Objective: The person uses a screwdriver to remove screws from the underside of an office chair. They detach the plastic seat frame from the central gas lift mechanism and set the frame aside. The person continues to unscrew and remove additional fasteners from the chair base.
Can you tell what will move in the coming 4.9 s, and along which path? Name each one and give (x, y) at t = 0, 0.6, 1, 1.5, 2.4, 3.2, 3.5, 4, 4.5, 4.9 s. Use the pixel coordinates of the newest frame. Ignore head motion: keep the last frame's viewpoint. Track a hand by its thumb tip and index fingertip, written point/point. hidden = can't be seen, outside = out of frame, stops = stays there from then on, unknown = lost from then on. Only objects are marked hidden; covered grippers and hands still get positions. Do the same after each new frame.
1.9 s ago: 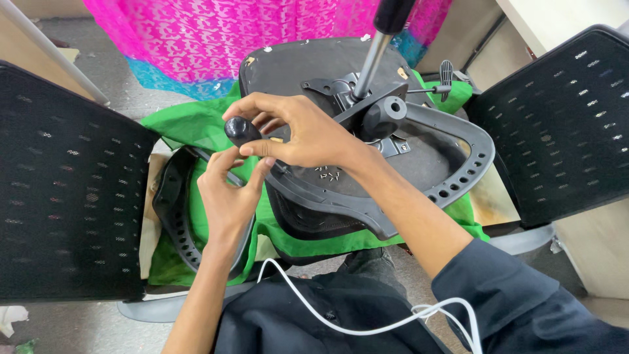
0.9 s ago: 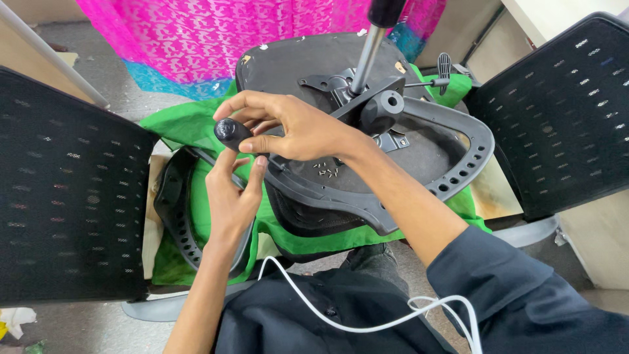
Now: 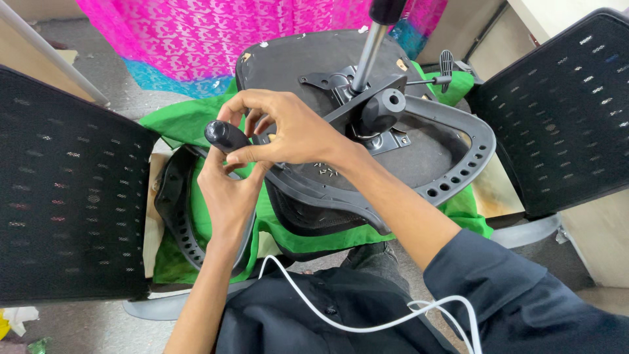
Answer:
black-handled screwdriver: (233, 144) (238, 143) (239, 135) (243, 137) (244, 141) (249, 139) (249, 142) (273, 128) (264, 127) (284, 127)
left hand: (269, 155)/(246, 136) (271, 161)/(251, 142) (267, 155)/(255, 132) (269, 153)/(253, 141) (270, 158)/(258, 145) (261, 159)/(252, 148) (270, 158)/(252, 143) (288, 175)/(274, 157) stops
right hand: (233, 163)/(224, 123) (240, 168)/(221, 127) (244, 147)/(217, 110) (241, 153)/(221, 118) (245, 159)/(220, 122) (241, 161)/(219, 118) (241, 165)/(225, 119) (270, 138)/(254, 110) (258, 138)/(236, 97) (274, 133)/(268, 105)

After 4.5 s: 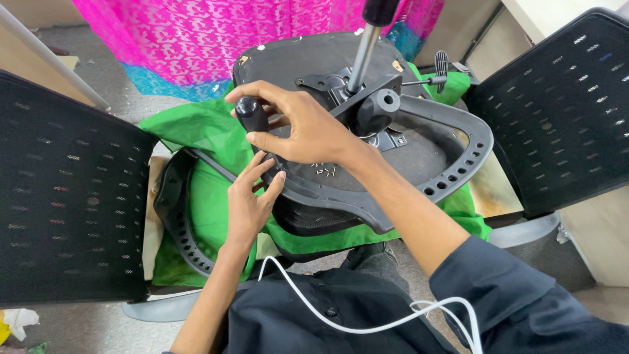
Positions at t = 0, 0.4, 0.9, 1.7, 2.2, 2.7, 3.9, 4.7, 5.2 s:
black-handled screwdriver: (258, 128) (279, 128) (279, 125) (305, 125) (342, 121) (390, 143) (416, 172) (426, 205) (432, 221)
plastic armrest frame with holes: (379, 169) (379, 169) (380, 168) (381, 169) (382, 170) (381, 168) (381, 169) (372, 166) (372, 158)
left hand: (283, 174)/(272, 160) (282, 173)/(274, 158) (282, 174)/(276, 159) (283, 174)/(276, 159) (283, 176)/(276, 161) (312, 178)/(311, 155) (325, 162)/(325, 155) (284, 163)/(262, 147) (281, 152)/(284, 154)
right hand: (253, 139)/(230, 99) (269, 134)/(262, 106) (282, 138)/(259, 98) (300, 134)/(295, 98) (341, 129)/(348, 85) (403, 140)/(422, 106) (440, 160)/(454, 150) (471, 192)/(463, 194) (475, 200)/(467, 206)

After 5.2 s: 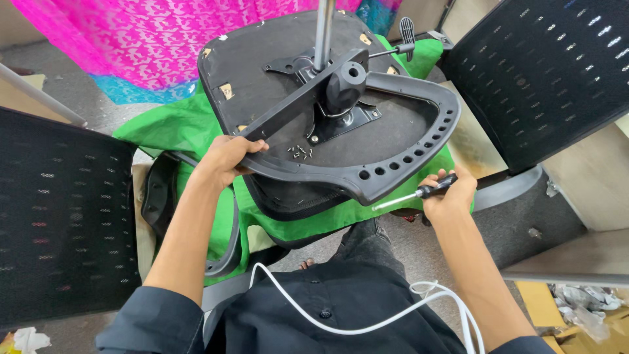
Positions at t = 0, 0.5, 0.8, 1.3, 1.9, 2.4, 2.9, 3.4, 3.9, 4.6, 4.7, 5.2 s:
black-handled screwdriver: (421, 193) (406, 211) (404, 209) (395, 219) (373, 187) (356, 168) (370, 165) (369, 159) (373, 138) (346, 79) (341, 74) (331, 69)
plastic armrest frame with holes: (352, 138) (354, 134) (359, 120) (340, 135) (278, 137) (272, 129) (254, 136) (250, 142) (260, 130) stops
left hand: (261, 144)/(264, 145) (258, 148)/(260, 142) (249, 137)/(252, 128) (229, 186)/(229, 176) (217, 242)/(213, 224) (240, 239)/(246, 233) (240, 211)/(245, 209) (226, 212)/(235, 211) (243, 148)/(241, 145) (279, 116)/(279, 112) (282, 117)/(282, 114) (301, 120)/(299, 116)
right hand: (460, 166)/(453, 173) (402, 165)/(411, 172) (403, 163)/(410, 165) (385, 183)/(394, 175) (344, 156)/(344, 138) (323, 138)/(328, 122) (337, 143)/(333, 133) (340, 134)/(334, 123) (374, 99)/(362, 96) (352, 66)/(355, 46) (341, 60)/(346, 37) (327, 65)/(325, 39)

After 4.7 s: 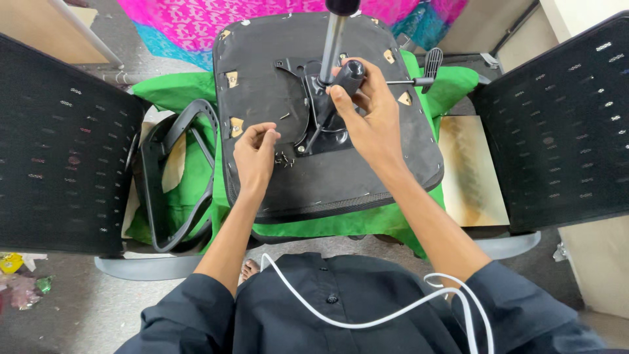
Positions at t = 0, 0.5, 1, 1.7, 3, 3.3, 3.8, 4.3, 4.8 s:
black-handled screwdriver: (332, 102) (322, 95) (326, 96) (332, 93) (319, 99) (320, 103) (312, 99) stops
left hand: (271, 131)/(273, 127) (291, 138)/(290, 132) (286, 140)/(285, 133) (291, 149)/(290, 139) (284, 153)/(288, 139) (281, 158)/(286, 138) (281, 156)/(284, 138) (282, 137)/(284, 120) (315, 127)/(305, 134)
right hand: (334, 88)/(346, 60) (317, 89)/(320, 58) (325, 89)/(329, 62) (332, 81)/(336, 58) (331, 52)/(313, 78) (322, 64)/(318, 92) (315, 47)/(305, 69) (307, 64)/(303, 99) (318, 40)/(298, 71)

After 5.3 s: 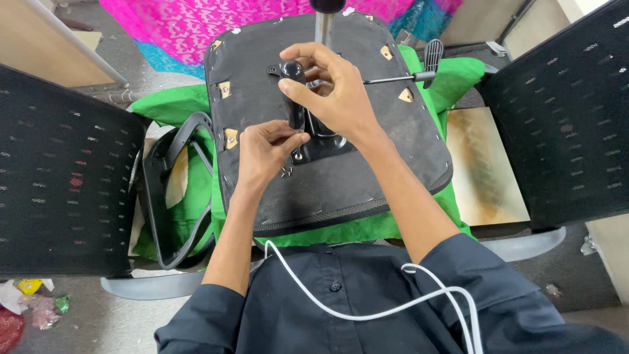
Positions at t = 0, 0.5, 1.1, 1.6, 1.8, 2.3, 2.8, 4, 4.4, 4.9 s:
left hand: (307, 134)/(293, 123) (297, 121)/(293, 109) (308, 123)/(293, 117) (301, 119)/(291, 103) (298, 125)/(293, 104) (306, 122)/(291, 106) (304, 122)/(294, 111) (300, 123)/(293, 106) (300, 121)/(286, 100) (303, 124)/(293, 107)
right hand: (288, 86)/(287, 62) (280, 90)/(284, 69) (296, 94)/(284, 59) (284, 102)/(282, 53) (293, 97)/(279, 54) (285, 96)/(293, 50) (281, 100)/(285, 54) (288, 97)/(283, 56) (288, 100)/(288, 53) (285, 100)/(289, 61)

